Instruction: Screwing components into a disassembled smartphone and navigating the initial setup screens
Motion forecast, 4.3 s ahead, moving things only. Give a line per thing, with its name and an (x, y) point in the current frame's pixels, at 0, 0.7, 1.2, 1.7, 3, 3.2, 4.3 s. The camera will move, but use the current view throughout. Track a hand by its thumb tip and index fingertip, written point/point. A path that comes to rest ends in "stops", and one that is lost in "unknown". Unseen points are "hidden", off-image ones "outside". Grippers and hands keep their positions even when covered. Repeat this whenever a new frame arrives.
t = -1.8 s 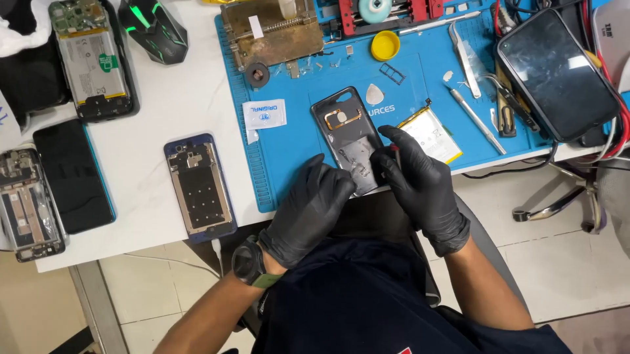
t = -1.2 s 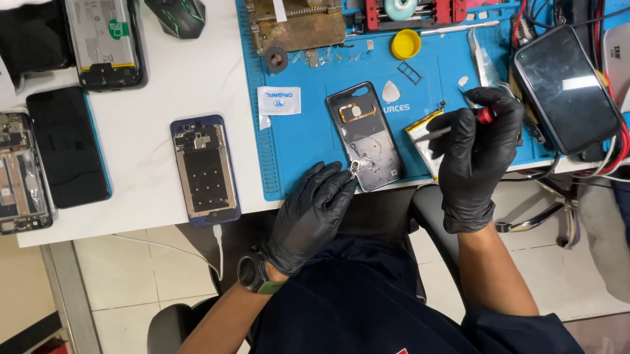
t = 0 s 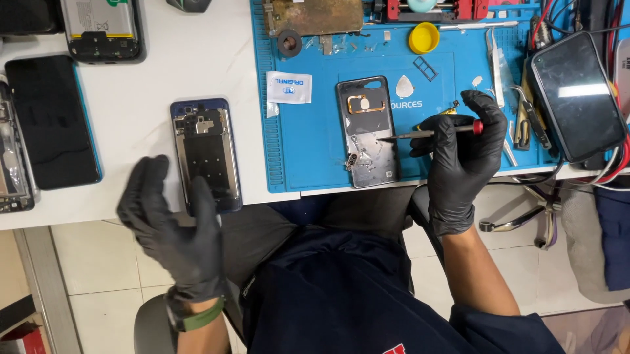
red-capped precision screwdriver: (431, 133) (254, 126) (189, 110) (178, 103) (168, 111) (168, 112) (159, 113)
left hand: (192, 175)/(159, 162) (174, 165)/(142, 139) (154, 163)/(110, 133) (153, 164)/(112, 132) (150, 166)/(116, 137) stops
right hand: (445, 119)/(466, 102) (260, 103)/(274, 77) (198, 90)/(206, 65) (187, 84)/(195, 59) (178, 97)/(179, 70) (178, 97)/(177, 72) (172, 101)/(165, 73)

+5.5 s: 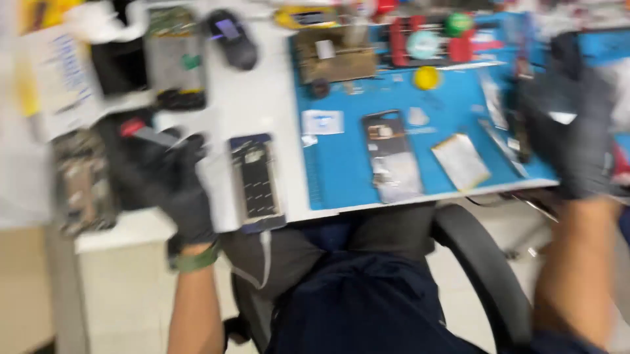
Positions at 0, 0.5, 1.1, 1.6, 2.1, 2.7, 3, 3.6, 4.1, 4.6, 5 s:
red-capped precision screwdriver: (156, 137) (193, 130) (176, 134) (288, 175) (318, 155) (322, 153) (324, 149) (328, 150) (313, 161) (281, 169) (276, 167)
blue smartphone with its back removed: (256, 183) (256, 183) (256, 183) (268, 191) (282, 200) (277, 200) (277, 194) (272, 189) (273, 188) (258, 182) (258, 182)
left hand: (190, 141)/(113, 134) (209, 133)/(155, 113) (210, 141)/(181, 128) (282, 164)/(241, 141) (285, 156)/(272, 141) (278, 151)/(274, 154) (281, 152)/(278, 153) (284, 159)/(278, 161) (274, 169)/(269, 170) (242, 186)/(244, 183) (243, 182)/(238, 181)

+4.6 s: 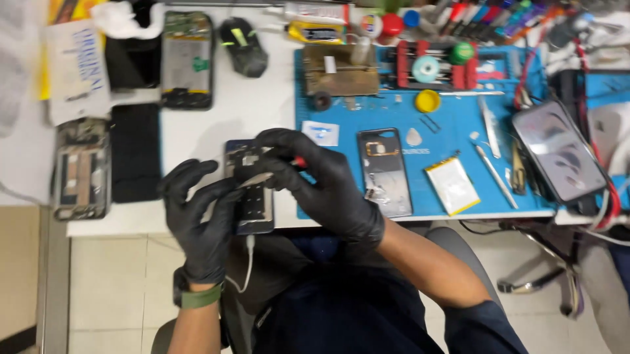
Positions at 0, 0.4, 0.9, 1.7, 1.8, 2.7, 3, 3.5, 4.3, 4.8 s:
red-capped precision screwdriver: (268, 175) (262, 173) (256, 171) (219, 158) (218, 156) hidden hidden hidden (493, 172) (493, 172)
left hand: (229, 188)/(232, 186) (231, 185)/(226, 183) (230, 184)/(226, 182) (233, 162)/(221, 150) (233, 163)/(222, 147) (229, 164)/(190, 133) (231, 165)/(192, 133) (237, 167)/(203, 134) (241, 164)/(213, 135) (279, 179)/(264, 158)
right hand: (270, 164)/(263, 142) (262, 159)/(256, 137) (248, 156)/(240, 133) (190, 130)/(173, 111) (189, 127)/(174, 109) (183, 137)/(191, 125) (188, 140)/(173, 113) (346, 139)/(345, 117) (557, 168)/(583, 134) (546, 185)/(610, 131)

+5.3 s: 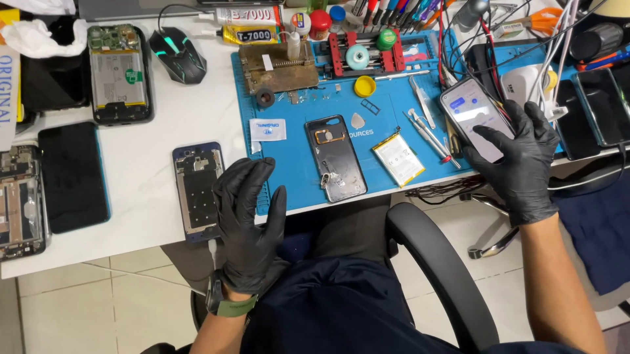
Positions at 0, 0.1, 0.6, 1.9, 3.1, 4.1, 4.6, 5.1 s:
blue smartphone with its back removed: (201, 192) (201, 192) (201, 192) (201, 192) (201, 192) (146, 198) (182, 204) (176, 221)
smartphone in a black case: (477, 120) (477, 119) (474, 119) (235, 165) (273, 161) (267, 155) (257, 170) (258, 182)
left hand: (279, 185)/(270, 165) (278, 186)/(268, 165) (278, 186)/(268, 165) (222, 215)/(164, 168) (227, 191)/(188, 150) (91, 210)/(147, 168) (123, 228)/(160, 187) (118, 248)/(146, 205)
right hand: (469, 147)/(479, 128) (467, 148)/(476, 129) (456, 151)/(501, 102) (251, 181)/(242, 122) (285, 160)/(268, 135) (269, 172)/(251, 127) (260, 214)/(255, 138) (273, 216)/(263, 153)

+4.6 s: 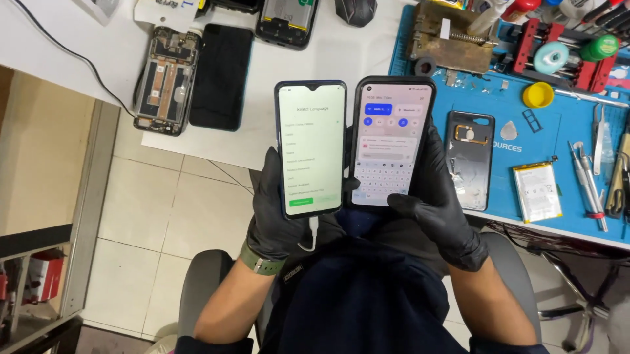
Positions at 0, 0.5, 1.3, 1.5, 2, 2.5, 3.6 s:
blue smartphone with its back removed: (311, 148) (302, 164) stops
smartphone in a black case: (390, 144) (379, 155) (383, 160) (385, 162) (383, 160) (382, 160) (378, 161)
left hand: (270, 154)/(311, 127) (262, 171)/(297, 140) (259, 171)/(298, 143) (259, 170)/(311, 149) (254, 170)/(292, 138) (262, 174)/(295, 144) (266, 173)/(296, 147)
right hand: (390, 194)/(422, 114) (398, 199)/(415, 131) (373, 210)/(422, 126) (380, 215)/(421, 132) (366, 206)/(416, 125) (383, 203)/(420, 135) (410, 190)/(413, 142)

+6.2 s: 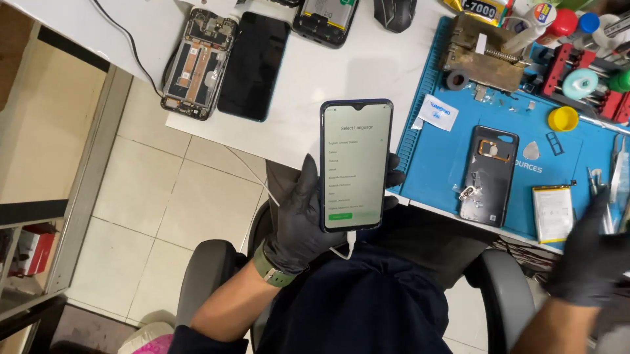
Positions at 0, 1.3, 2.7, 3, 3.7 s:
blue smartphone with its back removed: (354, 165) (345, 161) (341, 159) (342, 159) (348, 163)
left hand: (310, 158)/(374, 139) (348, 204)/(313, 154) (301, 156)/(366, 140) (302, 155)/(364, 136) (335, 184)/(357, 148)
right hand: (578, 191)/(614, 170) (385, 229)/(401, 251) (345, 234)/(362, 240) (361, 226)/(375, 239) (351, 226)/(363, 202)

